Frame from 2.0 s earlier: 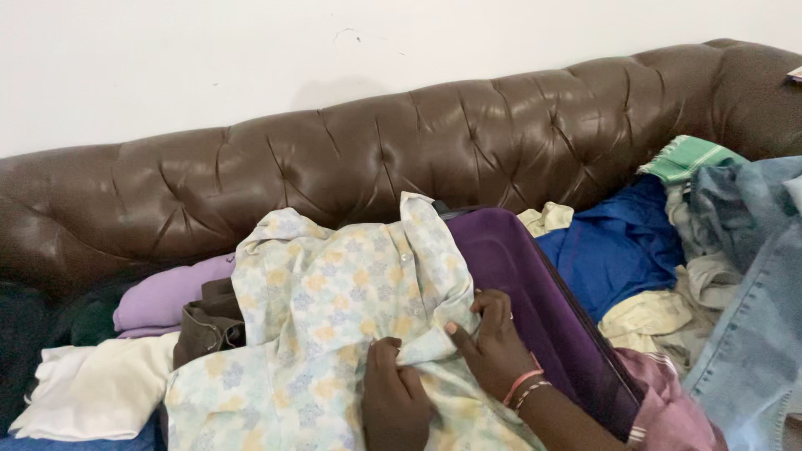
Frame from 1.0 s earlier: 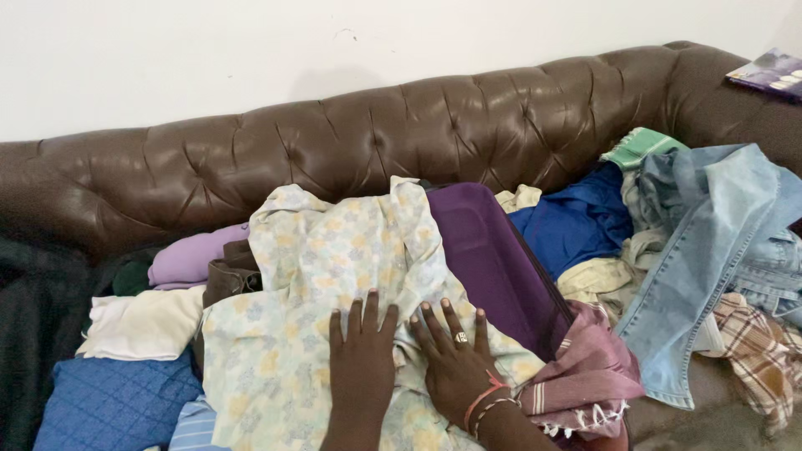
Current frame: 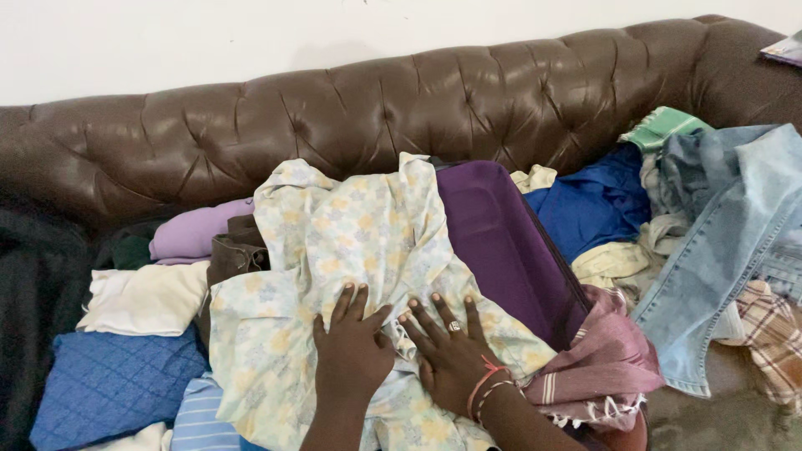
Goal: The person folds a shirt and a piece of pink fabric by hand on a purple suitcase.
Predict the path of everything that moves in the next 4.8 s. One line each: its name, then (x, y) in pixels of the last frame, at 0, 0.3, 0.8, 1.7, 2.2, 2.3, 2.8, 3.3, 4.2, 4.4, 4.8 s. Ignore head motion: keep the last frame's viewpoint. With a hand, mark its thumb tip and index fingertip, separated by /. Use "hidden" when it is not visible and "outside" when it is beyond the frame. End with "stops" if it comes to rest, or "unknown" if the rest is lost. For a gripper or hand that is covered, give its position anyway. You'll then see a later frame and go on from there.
pastel floral shirt: (361, 304) (358, 307) (361, 306) (360, 310) (382, 308) (385, 307) (375, 303) (368, 299) (379, 294) (380, 294) (408, 288)
left hand: (379, 337)/(386, 306) (350, 313)/(351, 287) (231, 328)/(214, 357) (259, 301)/(243, 293) (419, 301)/(418, 293) (404, 306)/(406, 294) (373, 347)/(368, 308) (375, 352)/(380, 315) (289, 225)/(283, 229) (285, 203)/(281, 194) (379, 186)/(350, 156)
right hand: (424, 363)/(405, 315) (421, 359)/(407, 314) (421, 355)/(408, 312) (417, 356)/(404, 313) (425, 363)/(434, 349) (418, 360)/(408, 318) (426, 363)/(435, 355) (400, 359)/(388, 313) (411, 359)/(399, 310) (411, 357)/(400, 308) (424, 366)/(410, 317)

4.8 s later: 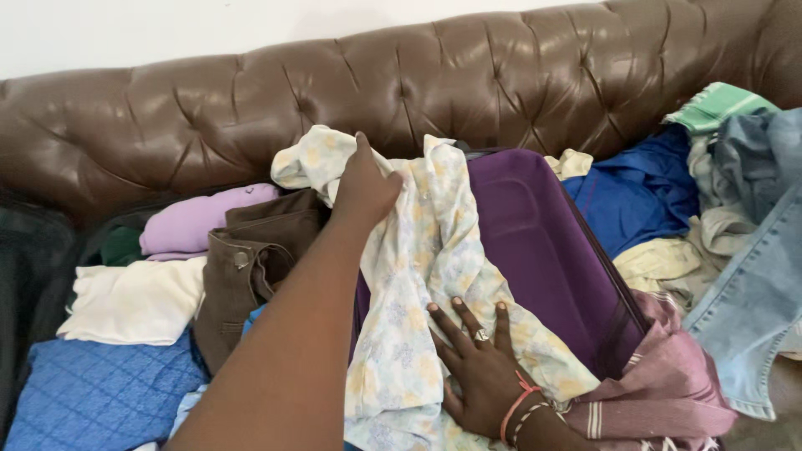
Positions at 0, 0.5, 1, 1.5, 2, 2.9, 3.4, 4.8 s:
pastel floral shirt: (429, 294) (421, 298) (422, 301) (424, 310) (427, 315) (449, 320) (435, 320) (420, 287)
left hand: (395, 173)/(361, 136) (394, 257)/(384, 228) (406, 321)/(367, 280) (382, 401)/(399, 364) (414, 427)/(424, 372) (411, 414)/(433, 373) (413, 418)/(433, 374) (411, 380)/(399, 369)
right hand: (447, 389)/(430, 329) (444, 393)/(420, 321) (445, 402)/(409, 320) (420, 410)/(414, 325) (467, 407)/(426, 349) (538, 338)/(508, 310) (530, 354)/(482, 342) (515, 331)/(533, 296)

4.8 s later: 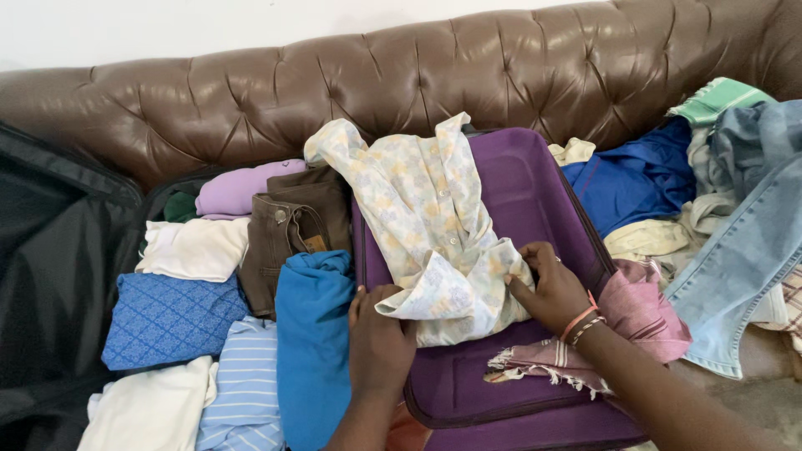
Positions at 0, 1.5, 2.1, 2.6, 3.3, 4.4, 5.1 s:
pastel floral shirt: (426, 238) (427, 227) (427, 222) (426, 226) (417, 217) (424, 233) (430, 242)
left hand: (415, 308)/(407, 300) (463, 342)/(420, 276) (414, 326)/(434, 292) (426, 338)/(438, 288) (427, 294)/(397, 285) (421, 301)/(389, 283) (431, 310)/(394, 276)
right hand: (506, 278)/(523, 251) (493, 294)/(489, 253) (519, 292)/(483, 262) (522, 280)/(490, 256) (500, 290)/(488, 266) (496, 286)/(502, 290) (494, 253)/(495, 246)

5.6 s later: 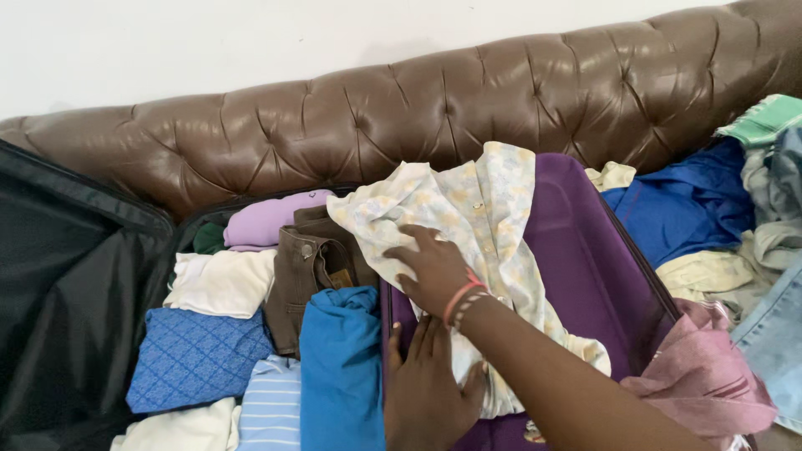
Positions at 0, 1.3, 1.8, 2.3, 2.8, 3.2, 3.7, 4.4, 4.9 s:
pastel floral shirt: (474, 269) (486, 279) (496, 281) (489, 278) (492, 276) (488, 279) (490, 264) (500, 292) (501, 292)
left hand: (475, 366)/(439, 314) (485, 356)/(453, 319) (469, 340)/(444, 323) (470, 342)/(444, 325) (460, 359)/(453, 332) (480, 405)/(468, 338) (469, 352)/(440, 319) (477, 345)/(431, 321) (477, 344)/(417, 308)
right hand: (400, 278)/(386, 255) (523, 268)/(518, 265) (596, 343)/(577, 288) (571, 330)/(576, 320) (586, 364)/(562, 328) (566, 387)/(545, 314) (571, 356)/(561, 310) (572, 323)/(577, 299) (579, 321)/(589, 296)

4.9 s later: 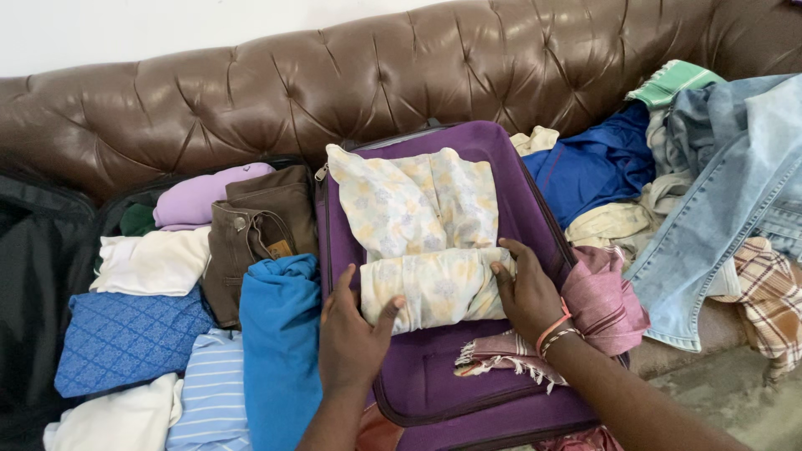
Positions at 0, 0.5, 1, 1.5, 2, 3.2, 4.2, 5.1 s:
pastel floral shirt: (426, 248) (421, 245) (424, 245) (425, 246) (425, 242) (448, 279) (452, 261) (442, 269)
left hand: (402, 296)/(347, 269) (404, 300)/(381, 264) (430, 325)/(399, 264) (424, 325)/(409, 265) (404, 327)/(392, 269) (402, 284)/(371, 272) (419, 237)/(406, 208) (430, 327)/(417, 231)
right hand: (495, 269)/(506, 247) (484, 292)/(469, 272) (461, 317)/(447, 265) (460, 324)/(445, 260) (477, 313)/(468, 247) (517, 260)/(521, 244) (500, 269)/(503, 230) (458, 327)/(476, 238)

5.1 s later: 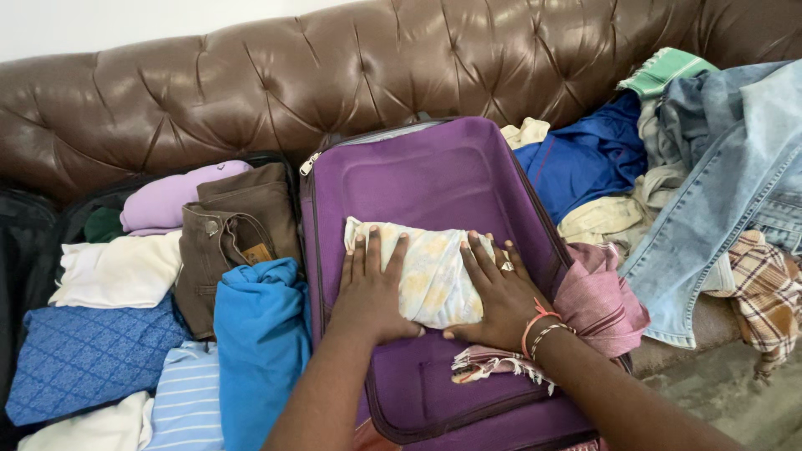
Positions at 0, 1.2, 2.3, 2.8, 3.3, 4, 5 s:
pastel floral shirt: (429, 273) (417, 277) (159, 405) (139, 436) (174, 419) (196, 404) (200, 403)
left hand: (417, 335)/(401, 234) (386, 289)/(389, 251) outside/(141, 424) outside/(188, 443) (184, 408)/(154, 363) (205, 393)/(181, 352) (206, 391)/(185, 354)
right hand: (446, 334)/(464, 240) (500, 297)/(460, 247) (229, 320)/(203, 288) (154, 349)/(153, 292) (171, 364)/(179, 311) (193, 356)/(187, 311) (201, 391)/(197, 332)

